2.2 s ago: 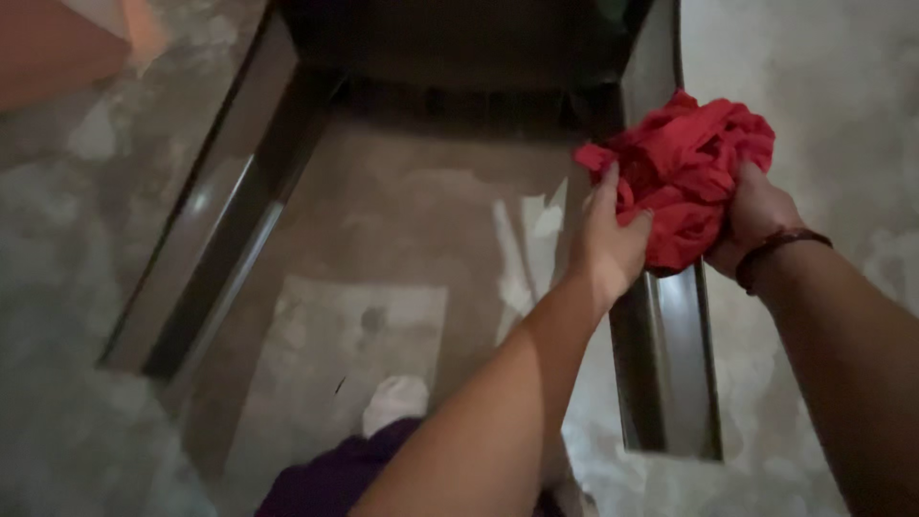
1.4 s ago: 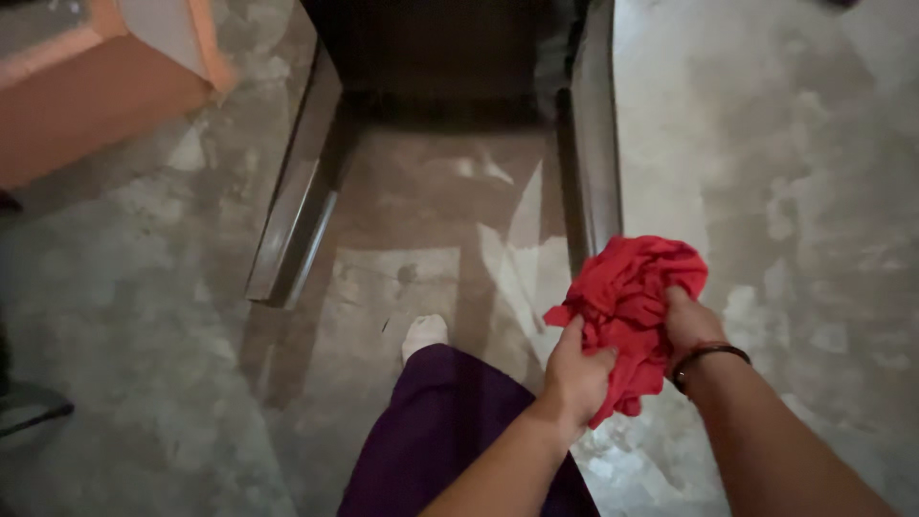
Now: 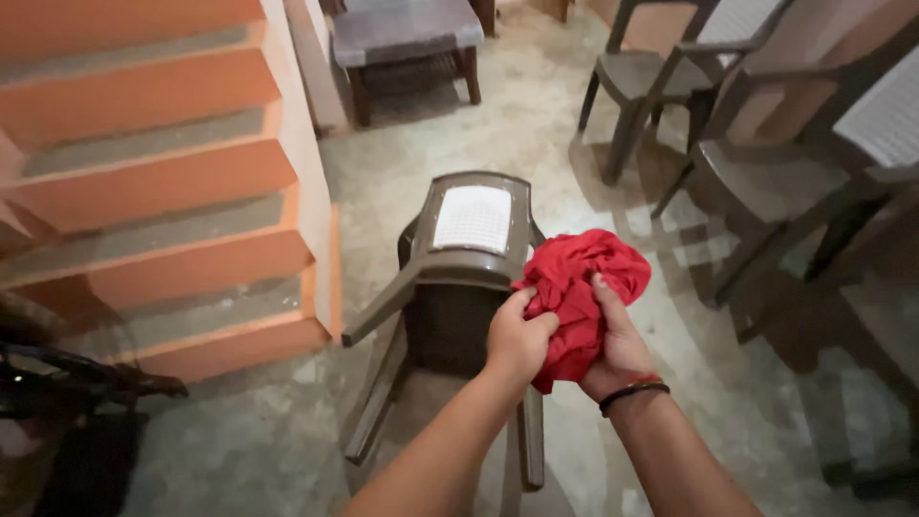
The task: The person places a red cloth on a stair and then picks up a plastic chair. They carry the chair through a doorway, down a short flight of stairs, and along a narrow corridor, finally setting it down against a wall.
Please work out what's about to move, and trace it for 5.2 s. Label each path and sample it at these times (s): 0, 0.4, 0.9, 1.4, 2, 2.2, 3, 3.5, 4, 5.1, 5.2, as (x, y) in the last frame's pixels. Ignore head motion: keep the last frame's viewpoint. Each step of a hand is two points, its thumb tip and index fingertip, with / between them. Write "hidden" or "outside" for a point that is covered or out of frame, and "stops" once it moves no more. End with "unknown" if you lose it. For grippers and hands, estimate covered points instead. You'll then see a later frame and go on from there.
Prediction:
red cloth: (579, 297) (538, 246) (420, 244) (327, 222) (294, 197) (280, 185) (256, 166) (271, 191) (280, 189) (260, 197) (260, 197)
left hand: (552, 317)/(543, 290) (493, 279)/(481, 248) (247, 250)/(256, 236) (79, 249)/(87, 224) (76, 191)/(75, 179) (66, 181)/(64, 172) (90, 135)/(93, 132) (152, 141)/(159, 142) (201, 131)/(195, 134) (212, 109)/(227, 111) (218, 113)/(233, 115)
right hand: (601, 276)/(565, 267) (515, 266)/(524, 236) (313, 265)/(320, 229) (158, 230)/(173, 209) (170, 162)/(184, 162) (158, 134)/(169, 140) (124, 98)/(141, 105) (177, 120)/(183, 128) (224, 123)/(219, 127) (260, 123)/(263, 128) (272, 133)/(276, 138)

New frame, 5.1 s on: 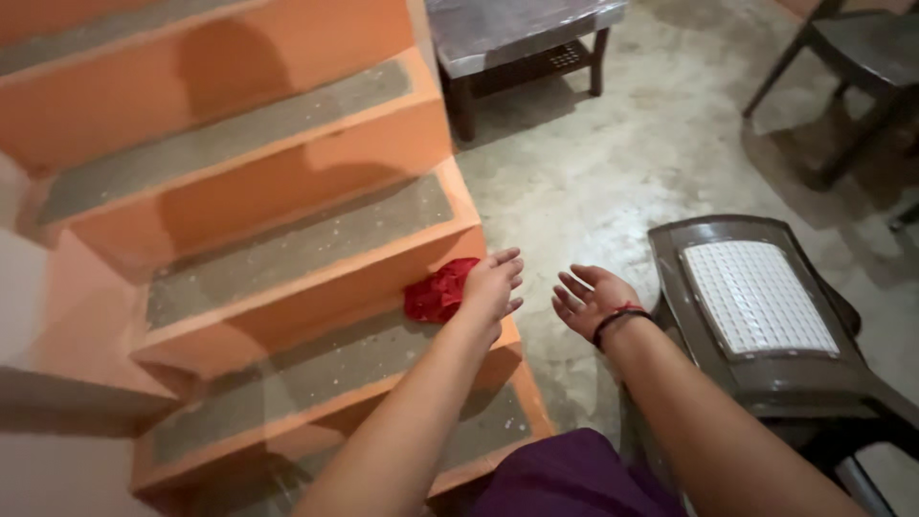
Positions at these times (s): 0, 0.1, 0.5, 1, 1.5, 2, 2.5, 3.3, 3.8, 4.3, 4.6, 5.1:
dark plastic armchair with white woven back: (768, 366) (768, 366) (768, 366) (768, 366) (768, 366) (768, 366) (768, 366) (768, 366) (768, 366) (749, 381) (744, 384) (753, 385)
left hand: (519, 262)/(519, 252) (535, 270)/(535, 259) (601, 259)/(600, 248) (682, 232)/(677, 226) (709, 196)/(704, 194) (711, 140)/(715, 141) (734, 142)/(729, 150) (744, 157)/(735, 165) (724, 207)/(717, 209) (723, 240)/(713, 239) (706, 245)/(711, 248) (717, 245)/(711, 249)
right hand: (582, 268)/(571, 267) (607, 283)/(596, 281) (705, 289)/(689, 287) (800, 255)/(785, 256) (826, 224)/(810, 227) (807, 158)/(794, 164) (831, 171)/(814, 178) (780, 174)/(773, 184) (747, 222)/(758, 235) (735, 224)/(758, 242) (738, 225)/(761, 245) (740, 212)/(772, 250)

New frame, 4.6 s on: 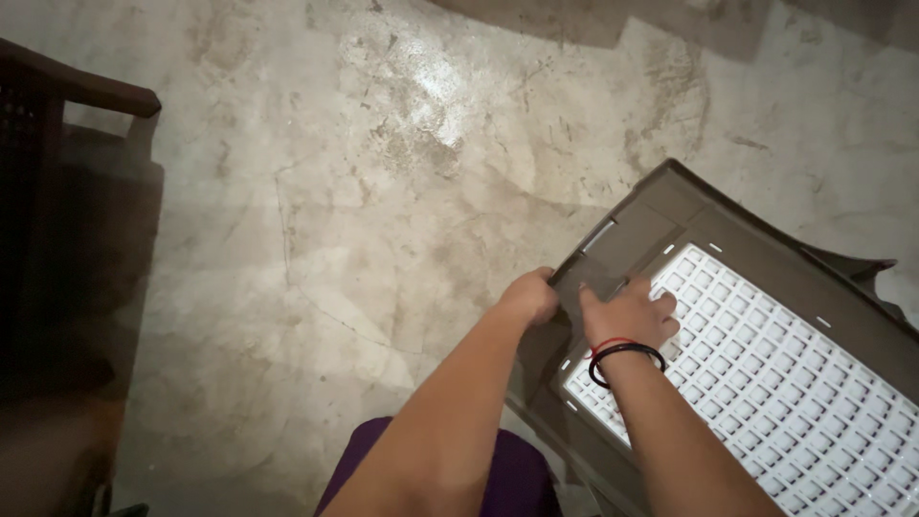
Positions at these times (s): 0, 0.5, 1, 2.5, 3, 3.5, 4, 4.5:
dark plastic armchair with white woven back: (747, 402) (775, 431) (865, 510) outside outside outside outside outside
left hand: (550, 301)/(554, 277) (588, 364)/(579, 350) (688, 495)/(690, 469) unknown
right hand: (580, 289)/(633, 275) (577, 314)/(682, 328) (702, 440)/(842, 425) unknown

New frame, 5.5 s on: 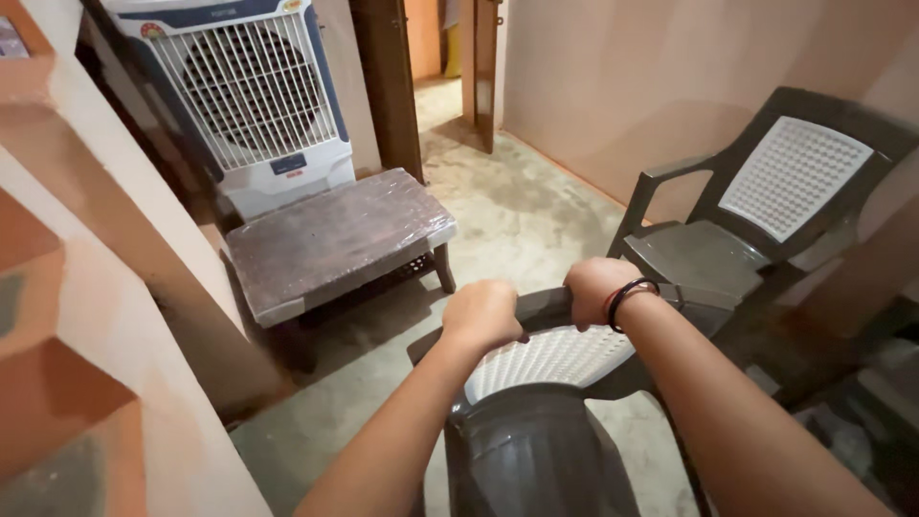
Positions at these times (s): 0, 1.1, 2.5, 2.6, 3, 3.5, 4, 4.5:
dark plastic armchair with white woven back: (538, 402) (609, 366) (528, 248) (538, 245) (581, 237) (626, 227) (595, 221) (555, 199)
left hand: (524, 343)/(507, 317) (571, 299)/(567, 269) (515, 203)/(505, 190) (525, 200)/(516, 187) (554, 198)/(543, 180) (611, 174)/(606, 152) (581, 170)/(582, 150) (552, 161)/(541, 148)
right hand: (586, 328)/(579, 306) (637, 303)/(640, 289) (559, 197)/(558, 185) (567, 196)/(566, 184) (595, 194)/(591, 181) (651, 183)/(651, 168) (639, 186)/(646, 173) (596, 164)/(610, 151)

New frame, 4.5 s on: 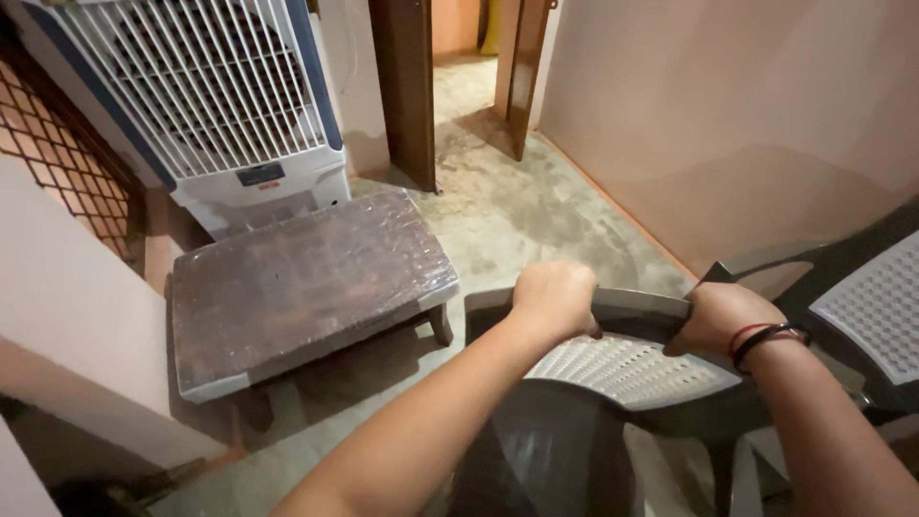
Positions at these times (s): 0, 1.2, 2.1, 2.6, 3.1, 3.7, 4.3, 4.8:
dark plastic armchair with white woven back: (589, 402) (593, 342) (649, 337) (623, 308) (592, 267) (538, 224) (578, 222) (615, 217)
left hand: (594, 340)/(579, 305) (566, 281)/(552, 254) (622, 267)/(619, 237) (612, 241)/(617, 213) (582, 211)/(581, 197) (522, 179)/(513, 165) (562, 176)/(550, 160) (586, 176)/(572, 154)
right hand: (670, 356)/(694, 327) (631, 275)/(628, 253) (695, 281)/(699, 261) (680, 257)/(691, 244) (647, 227)/(659, 213) (580, 174)/(578, 163) (614, 169)/(609, 157) (635, 170)/(634, 160)

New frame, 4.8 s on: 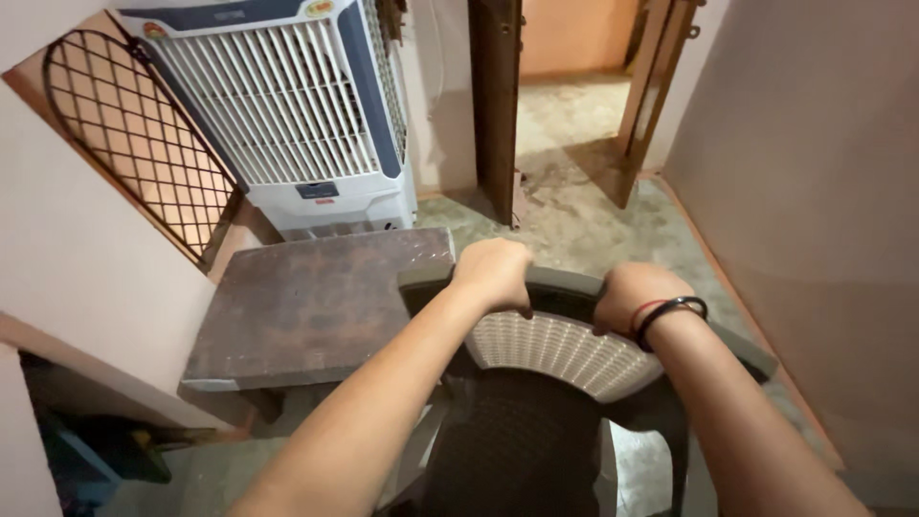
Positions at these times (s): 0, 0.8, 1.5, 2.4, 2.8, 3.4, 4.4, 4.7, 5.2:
dark plastic armchair with white woven back: (546, 388) (606, 372) (554, 298) (515, 238) (556, 237) (623, 229) (634, 186) (583, 161) (548, 145)
left hand: (523, 319)/(518, 282) (604, 289)/(617, 256) (550, 235)/(551, 218) (501, 189)/(494, 176) (536, 191)/(527, 176) (598, 180)/(596, 155) (628, 145)/(626, 130) (576, 124)/(575, 110) (530, 112)/(525, 97)
right hand: (597, 330)/(612, 310) (679, 324)/(705, 308) (617, 262)/(641, 251) (560, 189)/(568, 181) (595, 191)/(595, 181) (659, 187)/(668, 179) (683, 156)/(699, 151) (628, 121)/(635, 115) (575, 103)/(578, 95)

